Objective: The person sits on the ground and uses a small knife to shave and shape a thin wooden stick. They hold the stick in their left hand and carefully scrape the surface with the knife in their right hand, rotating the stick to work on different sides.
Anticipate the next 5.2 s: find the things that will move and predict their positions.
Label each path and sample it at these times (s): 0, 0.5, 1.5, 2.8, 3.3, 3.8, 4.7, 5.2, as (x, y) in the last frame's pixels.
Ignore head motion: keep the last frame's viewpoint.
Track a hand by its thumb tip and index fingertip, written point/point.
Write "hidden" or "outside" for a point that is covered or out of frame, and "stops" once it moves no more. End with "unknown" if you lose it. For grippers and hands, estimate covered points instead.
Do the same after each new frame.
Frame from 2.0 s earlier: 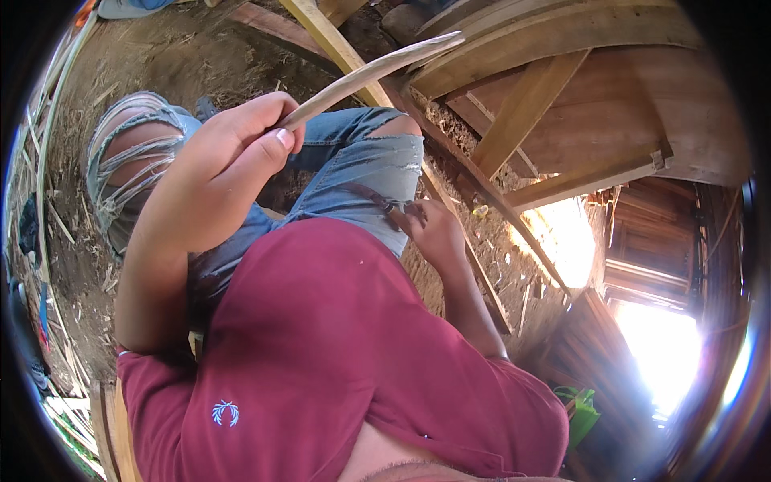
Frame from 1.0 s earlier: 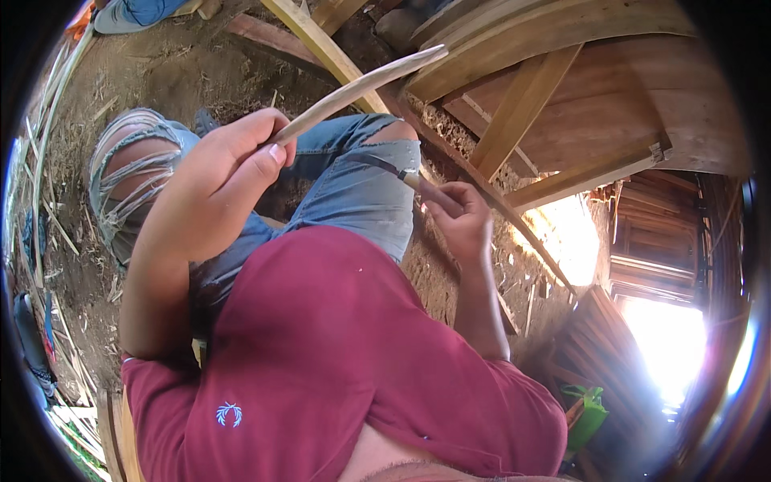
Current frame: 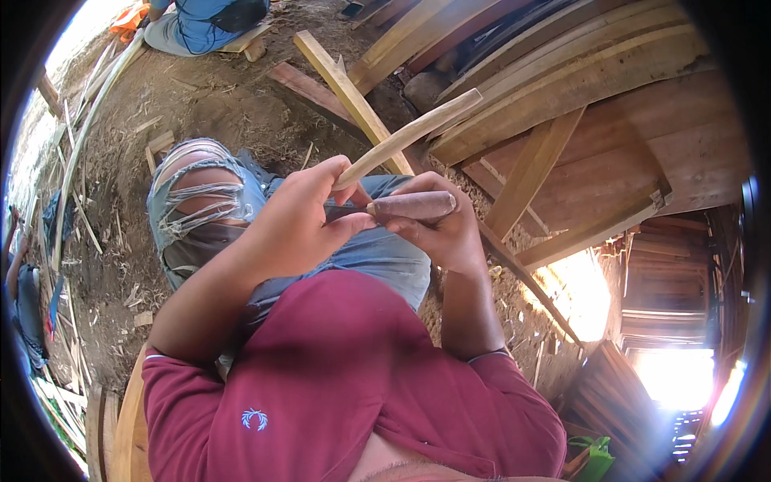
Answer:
thin wooden stick: (385, 149) (360, 125) (362, 119) (357, 110) (377, 155) (381, 152) (383, 157) (385, 167)
small knife with brown handle: (389, 207) (395, 203) (365, 181) (388, 177) (402, 161) (419, 152) (391, 177) (420, 159)
left hand: (365, 225)/(332, 200) (368, 216)/(339, 191) (359, 202)/(324, 178) (375, 201)/(348, 177) (357, 191)/(346, 192) (358, 192)/(371, 182) (349, 197)/(367, 181) (355, 199)/(365, 186)
right hand: (384, 222)/(390, 197) (401, 233)/(407, 168) (395, 187)/(409, 159) (397, 184)/(384, 138) (391, 169)/(399, 123) (414, 155)/(426, 112) (397, 183)/(396, 142) (402, 175)/(413, 132)

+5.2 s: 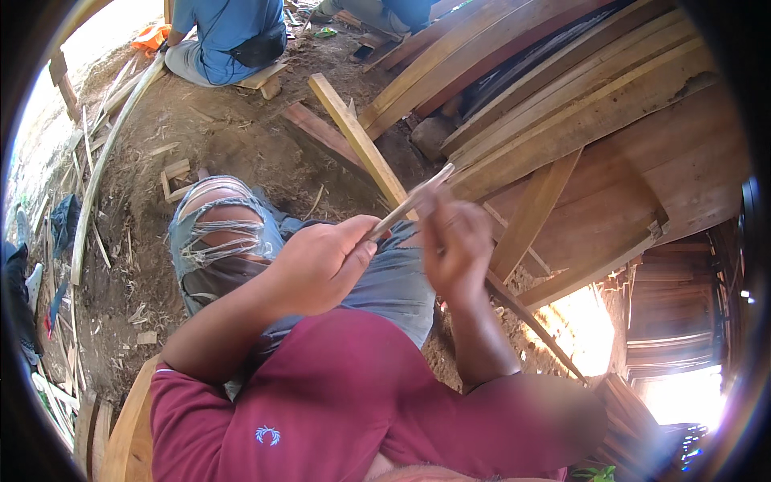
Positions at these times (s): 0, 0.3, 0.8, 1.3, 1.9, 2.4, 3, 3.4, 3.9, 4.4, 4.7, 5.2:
thin wooden stick: (395, 216) (401, 212) (401, 204) (401, 208) (416, 204) (417, 205) (402, 205) (407, 201) (401, 203) (395, 196) (390, 197) (407, 198)
small knife with brown handle: (426, 208) (439, 204) (401, 224) (432, 205) (480, 185) (391, 231) (422, 204) (377, 229) (443, 185) (419, 197) (417, 201) (389, 225)
left hand: (368, 244)/(376, 232) (369, 247)/(379, 227) (367, 244)/(372, 224) (367, 246)/(376, 217) (380, 242)/(383, 224) (375, 243)/(379, 221) (364, 240)/(374, 215) (361, 240)/(373, 215) (366, 239)/(371, 215) (360, 236)/(370, 208) (363, 231)/(375, 218) (371, 230)/(388, 231)
right hand: (410, 223)/(421, 184) (437, 203)/(447, 169) (407, 225)/(411, 191) (425, 212)/(436, 176) (462, 189)/(480, 155) (394, 239)/(398, 203) (415, 214)/(423, 178) (388, 234)/(385, 198) (438, 192)/(453, 155) (417, 205)/(426, 167) (415, 206)/(422, 172) (399, 226)/(406, 189)

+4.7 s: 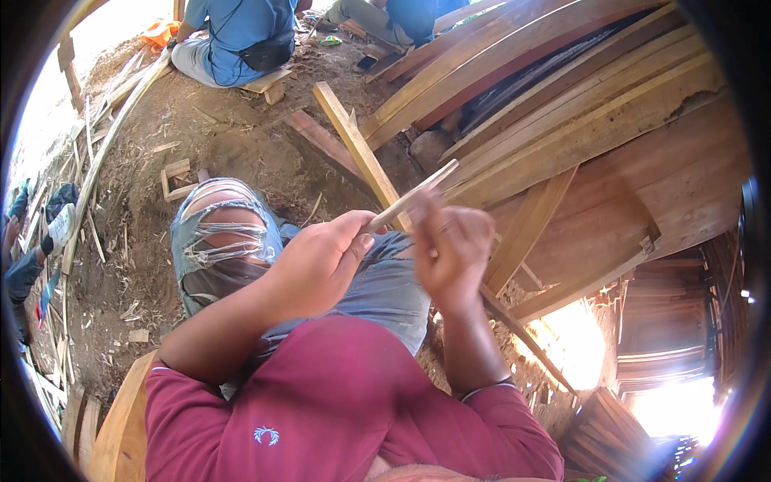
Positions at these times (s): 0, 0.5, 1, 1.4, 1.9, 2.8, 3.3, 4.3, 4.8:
thin wooden stick: (395, 208) (412, 210) (402, 214) (407, 214) (403, 219) (403, 220) (416, 219) (404, 216) (417, 214)
small knife with brown handle: (420, 213) (393, 235) (451, 204) (429, 212) (440, 211) (434, 216) (375, 253) (437, 216) (387, 246)
left hand: (368, 240)/(379, 228) (376, 239)/(392, 241) (369, 247)/(378, 225) (368, 249)/(376, 225) (380, 240)/(389, 239) (375, 248)/(376, 245) (367, 254)/(376, 235) (369, 238)/(388, 254) (374, 245)/(382, 246)
right hand: (418, 218)/(427, 186) (402, 236)/(411, 201) (431, 215)/(444, 182) (422, 222)/(437, 188) (438, 215)/(451, 180) (437, 218)/(449, 185) (399, 245)/(404, 207) (432, 220)/(448, 185) (394, 252)/(399, 221)

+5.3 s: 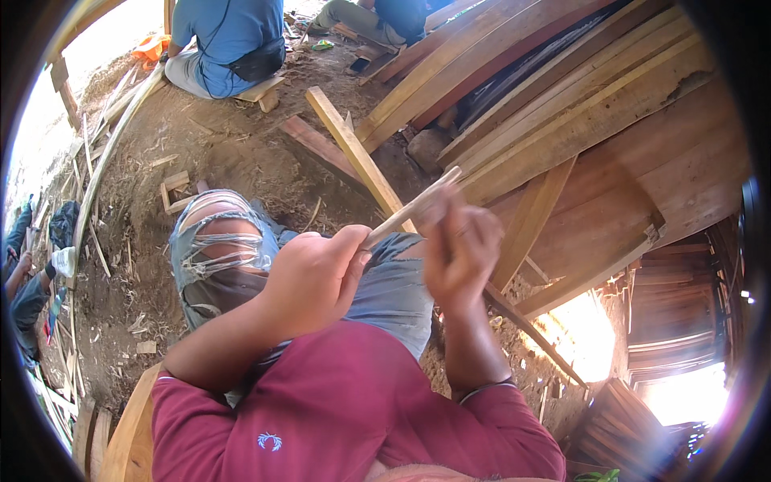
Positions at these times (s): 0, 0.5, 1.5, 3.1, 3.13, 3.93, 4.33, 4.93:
small knife with brown handle: (429, 214) (432, 208) (437, 205) (374, 249) (398, 230) (408, 238) (407, 222) (421, 213)
left hand: (358, 255)/(365, 238) (361, 252)/(361, 232) (368, 248)/(376, 252) (357, 246)/(374, 262) (356, 245)/(373, 262) (353, 238)/(376, 240) (354, 248)/(366, 237) (353, 246)/(366, 240)
right hand: (419, 227)/(425, 191) (416, 220)/(432, 186) (428, 208)/(442, 173) (384, 248)/(382, 219) (400, 235)/(403, 204) (416, 240)/(426, 206) (410, 228)/(416, 192) (412, 224)/(421, 188)

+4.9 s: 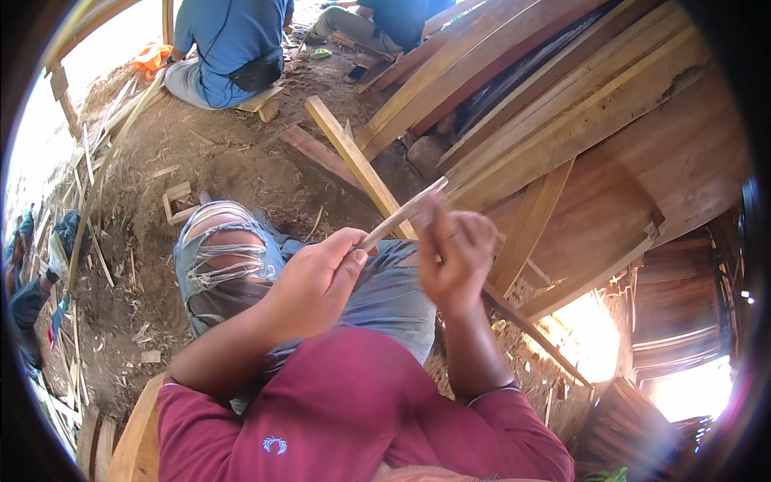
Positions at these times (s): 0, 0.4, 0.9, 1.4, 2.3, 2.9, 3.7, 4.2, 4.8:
small knife with brown handle: (423, 221) (394, 240) (448, 203) (405, 230) (409, 230) (409, 229) (482, 213) (380, 253) (392, 244)
right hand: (414, 232)/(422, 196) (405, 240)/(413, 204) (421, 225)/(438, 188) (399, 242)/(404, 208) (406, 237)/(410, 207) (409, 243)/(414, 207) (466, 222)/(483, 194) (396, 252)/(409, 214) (397, 247)/(408, 211)

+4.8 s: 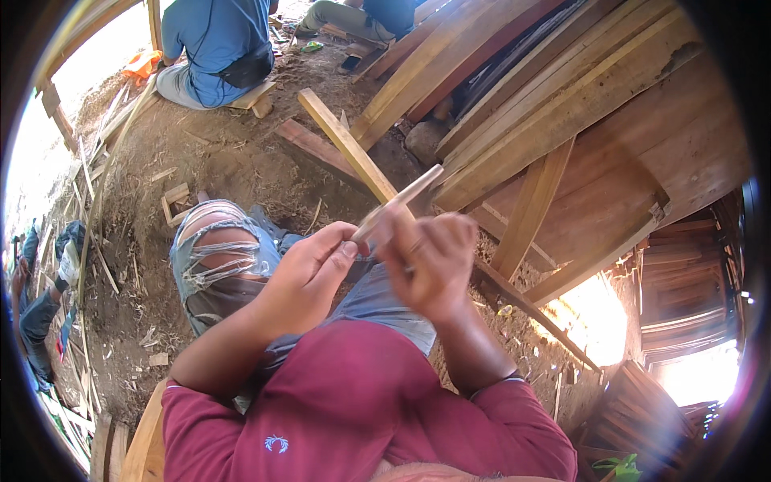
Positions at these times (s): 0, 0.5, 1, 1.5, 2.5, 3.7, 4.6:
small knife with brown handle: (385, 234) (397, 229) (441, 199) (393, 229) (445, 193) (370, 249) (384, 232)
left hand: (351, 246)/(364, 249) (353, 248)/(370, 257) (351, 242)/(365, 259) (356, 247)/(369, 256) (365, 260)/(367, 266) (354, 248)/(366, 233) (355, 247)/(368, 238)
right hand: (392, 237)/(401, 200) (401, 233)/(412, 197) (412, 221)/(428, 184) (407, 230)/(409, 201) (422, 209)/(431, 177) (392, 240)/(400, 205) (396, 236)/(406, 201)

